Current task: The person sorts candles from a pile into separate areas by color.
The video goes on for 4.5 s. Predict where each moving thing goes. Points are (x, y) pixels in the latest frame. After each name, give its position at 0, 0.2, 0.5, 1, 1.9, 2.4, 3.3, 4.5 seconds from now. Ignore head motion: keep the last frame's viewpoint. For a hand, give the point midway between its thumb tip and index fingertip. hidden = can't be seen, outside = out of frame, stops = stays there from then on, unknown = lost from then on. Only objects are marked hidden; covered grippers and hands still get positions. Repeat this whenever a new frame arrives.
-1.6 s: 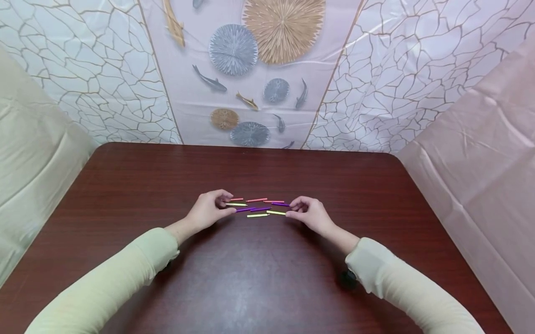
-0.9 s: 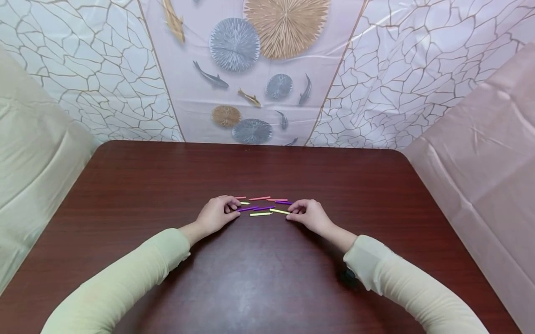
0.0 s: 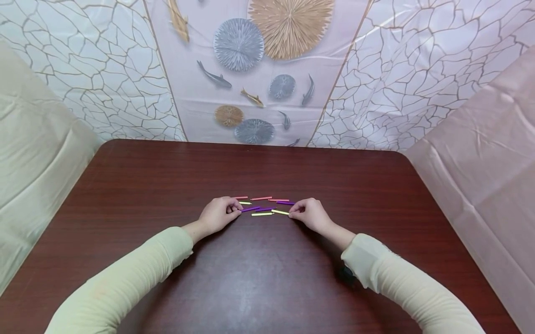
yellow candle: (281, 212) (282, 213) (287, 203) (302, 185) stops
purple candle: (250, 209) (250, 209) (250, 208) (250, 209) (250, 208) (249, 209) (248, 209) (224, 181)
left hand: (247, 212) (247, 211) (247, 211) (247, 211) (247, 211) (247, 212) (245, 208) (221, 182)
right hand: (294, 214) (295, 214) (301, 206) (315, 189) (314, 189) (302, 198) (299, 204) (299, 205)

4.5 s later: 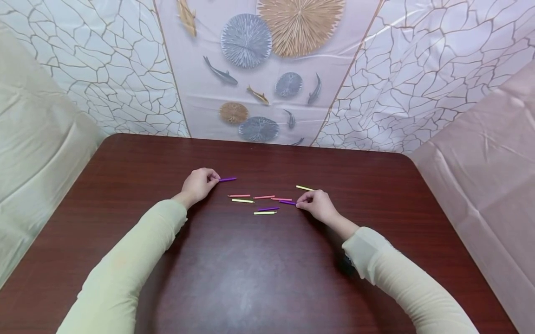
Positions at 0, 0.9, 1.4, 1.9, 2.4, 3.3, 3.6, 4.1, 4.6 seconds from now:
purple candle: (288, 203) (288, 203) (288, 203) (288, 202) (288, 203) (286, 199) (277, 188) (252, 178) (237, 181)
pink-red candle: (239, 196) (239, 196) (239, 196) (241, 197) (242, 199) (240, 203) (240, 205) stops
left hand: (225, 180) (234, 184) (239, 196) (239, 198) (239, 199) (237, 205) stops

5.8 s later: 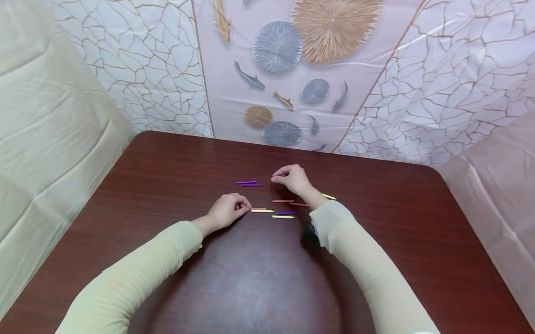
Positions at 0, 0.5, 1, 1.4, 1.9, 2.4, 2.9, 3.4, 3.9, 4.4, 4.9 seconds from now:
pink-red candle: (258, 209) (259, 208) (259, 208) (258, 208) (258, 209) (261, 201) (279, 177) (286, 177) stops
left hand: (255, 209) (255, 209) (255, 209) (255, 209) (255, 209) (257, 201) (276, 178) (284, 177) (286, 182) (289, 177) (286, 191)
right hand: (278, 178) (304, 192) (313, 205) (313, 206) (315, 209) stops

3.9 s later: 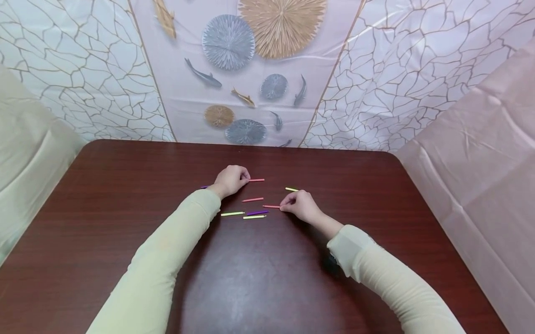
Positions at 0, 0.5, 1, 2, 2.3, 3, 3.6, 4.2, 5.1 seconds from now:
pink-red candle: (253, 199) (253, 199) (253, 199) (254, 199) (254, 200) (257, 183) stops
left hand: (254, 180) (256, 176) (253, 191) (251, 201) (251, 200) (254, 183) (253, 183) (253, 178) (232, 209)

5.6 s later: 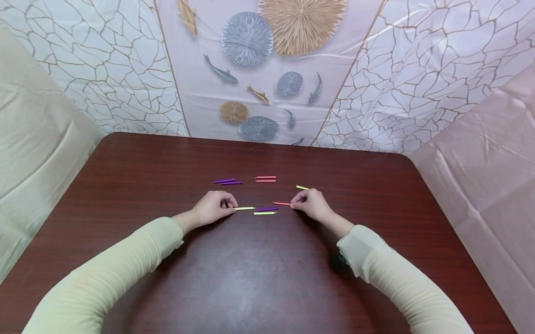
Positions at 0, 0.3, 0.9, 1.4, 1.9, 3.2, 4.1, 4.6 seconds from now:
pink-red candle: (283, 203) (283, 204) (274, 196) (266, 186) stops
yellow candle: (244, 209) (244, 208) (245, 209) (244, 209) (244, 208) (245, 208) (245, 205) (266, 190)
purple candle: (267, 210) (267, 210) (267, 210) (267, 210) (267, 210) (268, 209) (288, 215) (295, 218)
left hand: (241, 208) (241, 208) (241, 209) (241, 209) (241, 208) (241, 208) (242, 205) (263, 190)
right hand: (296, 205) (296, 205) (288, 196) (280, 186) (278, 186) (284, 207) (304, 215) (310, 220)

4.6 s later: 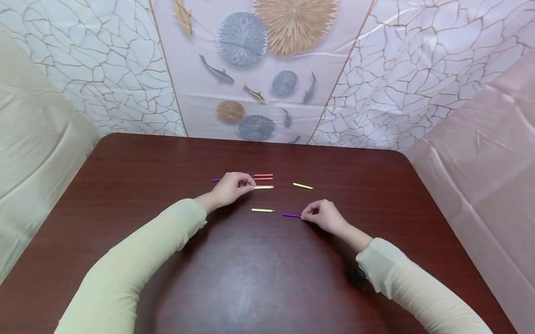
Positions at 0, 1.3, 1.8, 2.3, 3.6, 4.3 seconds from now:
yellow candle: (262, 187) (304, 192) stops
left hand: (260, 188) (303, 191) (303, 192) (304, 194) (260, 211) (258, 211)

